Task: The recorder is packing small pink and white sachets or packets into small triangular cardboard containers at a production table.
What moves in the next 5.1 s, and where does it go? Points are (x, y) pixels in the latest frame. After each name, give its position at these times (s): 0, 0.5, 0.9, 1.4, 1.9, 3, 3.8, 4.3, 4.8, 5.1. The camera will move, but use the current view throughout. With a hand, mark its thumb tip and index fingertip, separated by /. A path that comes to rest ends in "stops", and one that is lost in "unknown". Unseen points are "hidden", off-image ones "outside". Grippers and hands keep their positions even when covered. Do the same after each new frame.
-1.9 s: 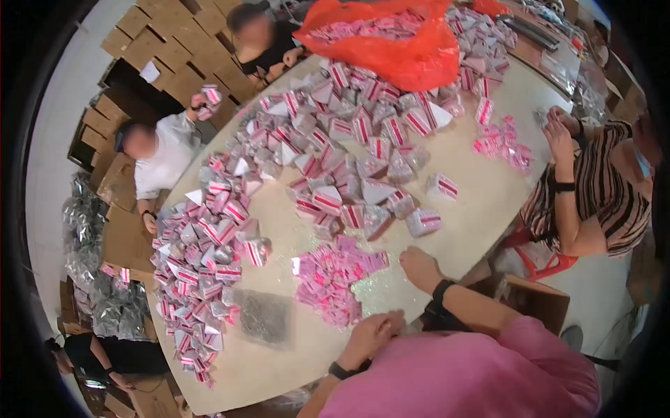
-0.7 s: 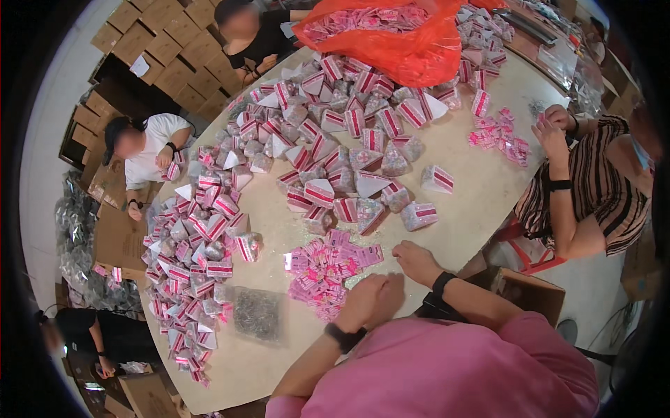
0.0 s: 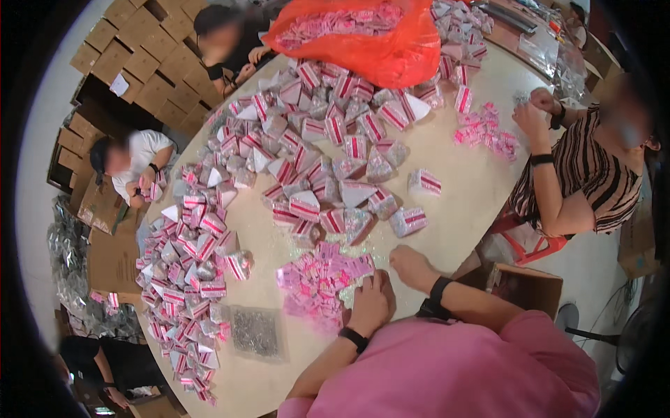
small bunch of pink tags: (357, 266) (357, 262) (358, 266) (329, 258) (348, 284) (318, 272) (342, 279) (355, 280) (376, 297) (392, 296)
left hand: (384, 303)/(380, 281) (365, 273)/(360, 257) (366, 279)/(349, 257) (333, 276)/(328, 258) (316, 272)/(328, 258) (324, 285)/(311, 256) (355, 294)/(335, 262) (346, 276)/(342, 273) (348, 284)/(342, 272) (351, 295)/(347, 285)
right hand: (395, 265)/(396, 262) (405, 266)/(402, 267) (396, 257)/(395, 260) (383, 261)/(384, 260) (371, 272)/(372, 270) (356, 267)/(356, 267) (357, 246)/(353, 247) (354, 263)/(352, 265) (351, 280)/(353, 286) (361, 293)/(363, 295)

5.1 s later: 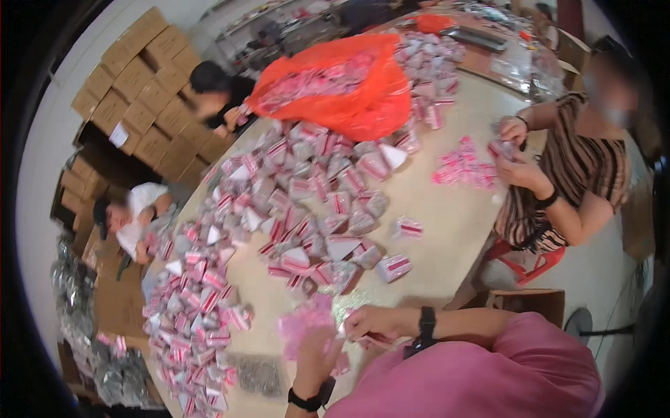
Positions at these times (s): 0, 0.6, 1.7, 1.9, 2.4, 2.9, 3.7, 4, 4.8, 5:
wrapped pink-striped triangular piece: (394, 269) (394, 269) (394, 269) (394, 269) (394, 269) (396, 264) (351, 310) (335, 318) (299, 330) (301, 329)
small bunch of pink tags: (375, 340) hidden hidden (440, 346) (453, 349) (462, 338) (402, 331) (391, 338) hidden hidden
single pink tag: (385, 333) (385, 333) (385, 333) (385, 333) (349, 332) hidden hidden hidden hidden hidden
left hand: (339, 341)/(334, 333) (341, 321)/(346, 327) (345, 355)/(346, 362) (365, 366)/(365, 365) (374, 347)/(365, 322) (393, 276)/(392, 256) (340, 315)/(343, 298) (333, 323)/(336, 307) (315, 342)/(289, 310) (320, 343)/(288, 312)
right hand: (347, 339)/(349, 341) (344, 331)/(342, 323) (368, 346)/(367, 344) (413, 326)/(412, 327) (434, 324)/(432, 326) (443, 315)/(441, 319) (377, 300)/(373, 304) (360, 314)/(357, 316) (333, 331)/(326, 327) (336, 332)/(327, 328)

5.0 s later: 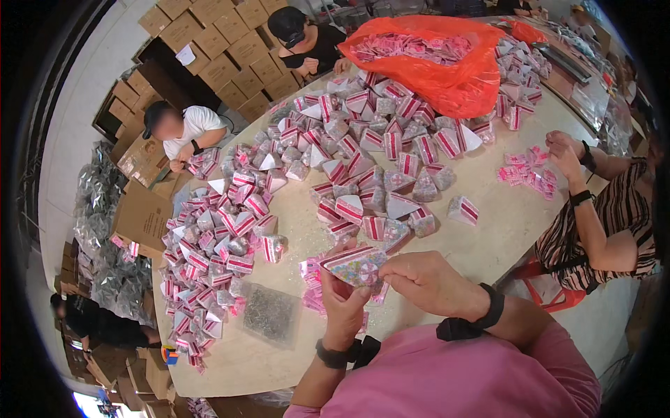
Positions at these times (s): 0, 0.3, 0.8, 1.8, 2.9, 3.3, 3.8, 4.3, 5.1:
wrapped pink-striped triangular piece: (355, 265) (359, 267) (362, 267) (363, 269) (360, 262) (365, 262) (375, 264) (370, 271) (358, 275)
left hand: (370, 286)/(342, 247) (380, 288)/(346, 246) (383, 289)/(349, 247) (384, 289)/(351, 248) (379, 278)/(350, 243) (382, 275)/(362, 247) (388, 282)/(362, 246) (385, 282)/(359, 250) (378, 286)/(347, 259)
right hand: (392, 279)/(383, 272) (396, 278)/(390, 274) (399, 279)/(393, 274) (399, 283)/(399, 279) (397, 276)/(392, 269) (398, 271)/(396, 265) (395, 274)/(394, 274) (395, 275)/(391, 278) (384, 277)/(384, 277)

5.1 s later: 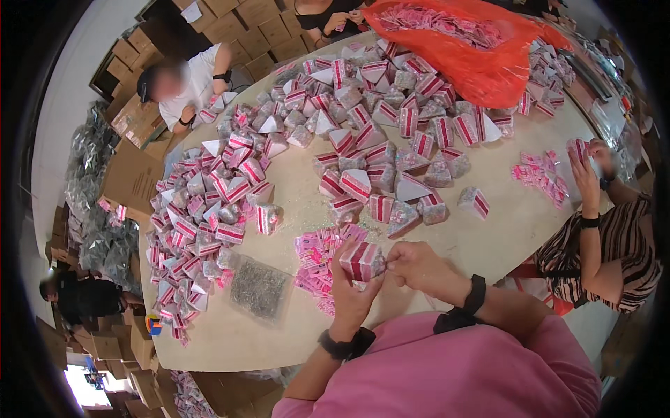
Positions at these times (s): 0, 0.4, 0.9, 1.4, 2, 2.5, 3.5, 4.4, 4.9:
wrapped pink-striped triangular piece: (361, 261) (361, 261) (370, 259) (379, 261) (380, 261) (384, 261) (393, 265) hidden hidden
wrapped pink-striped triangular piece: (474, 202) (474, 202) (474, 202) (474, 202) (474, 202) (474, 202) (474, 202) (467, 202) (429, 190)
left hand: (382, 276)/(351, 243) (382, 277)/(353, 244) (392, 278)/(359, 242) (394, 278)/(364, 242) (399, 278)/(368, 243) (397, 279)/(374, 241) (404, 281)/(385, 250) (332, 311)/(316, 295) (361, 315)/(329, 294)
right hand: (390, 266)/(389, 266) (388, 267)/(389, 265) (396, 262)/(396, 265) (414, 267)/(410, 264) (417, 271)/(412, 267) (411, 273)/(409, 275) (412, 270)/(412, 266) (467, 216)/(482, 180) (419, 199)/(442, 168)

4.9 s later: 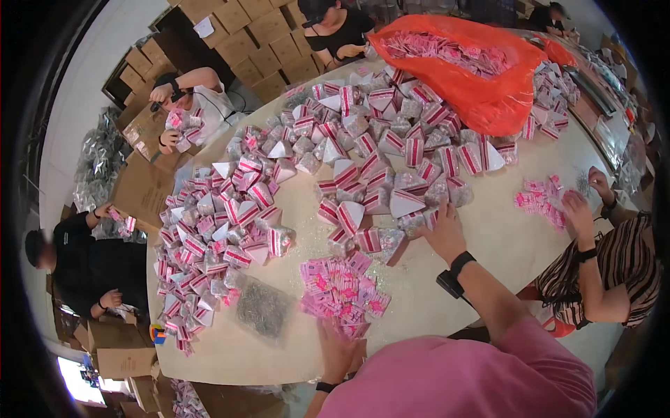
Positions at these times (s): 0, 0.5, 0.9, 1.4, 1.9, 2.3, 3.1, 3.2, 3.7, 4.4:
red plastic bag of pink tags: (464, 68) (464, 68) (464, 68) (464, 68) (462, 54) (466, 62) (460, 60) (476, 51) (514, 59) (503, 240)
left hand: (362, 338)/(333, 317) (334, 272)/(309, 247) (287, 247)/(279, 232) (314, 235)/(304, 215) (358, 99)/(347, 97) (444, 81)/(447, 93) (468, 104)/(468, 111) (473, 98)/(472, 107) (477, 105)/(469, 96) (411, 292)/(417, 284)
right hand: (422, 228)/(446, 198) (429, 216)/(444, 183) (448, 244)/(454, 219) (536, 105)/(553, 96) (524, 44)/(520, 43) (534, 71)/(537, 75) outside outside unknown

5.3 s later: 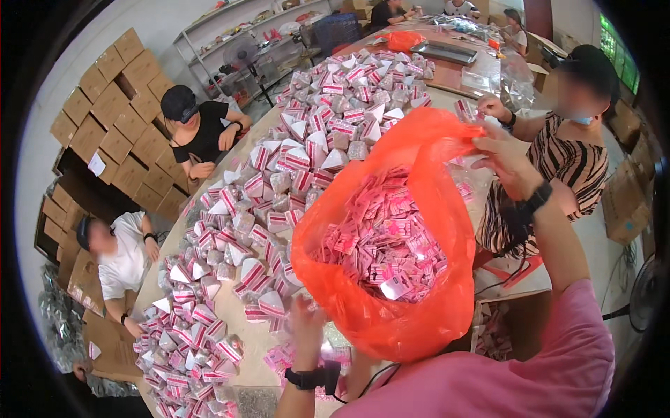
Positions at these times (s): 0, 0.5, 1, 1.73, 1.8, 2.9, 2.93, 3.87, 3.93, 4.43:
red plastic bag of pink tags: (385, 240) (389, 246) (386, 259) stops
left hand: (323, 308)/(309, 294) (395, 333)/(382, 316) (321, 384)/(310, 370) outside outside outside outside outside outside outside
right hand: (477, 135)/(470, 124) (443, 278)/(441, 260) (410, 329)/(400, 317) (359, 376)/(362, 372) (358, 370)/(362, 367) (352, 370)/(357, 369) (350, 370)/(355, 370) (345, 348)/(338, 333) (345, 345)/(339, 330) (332, 355)/(327, 346)

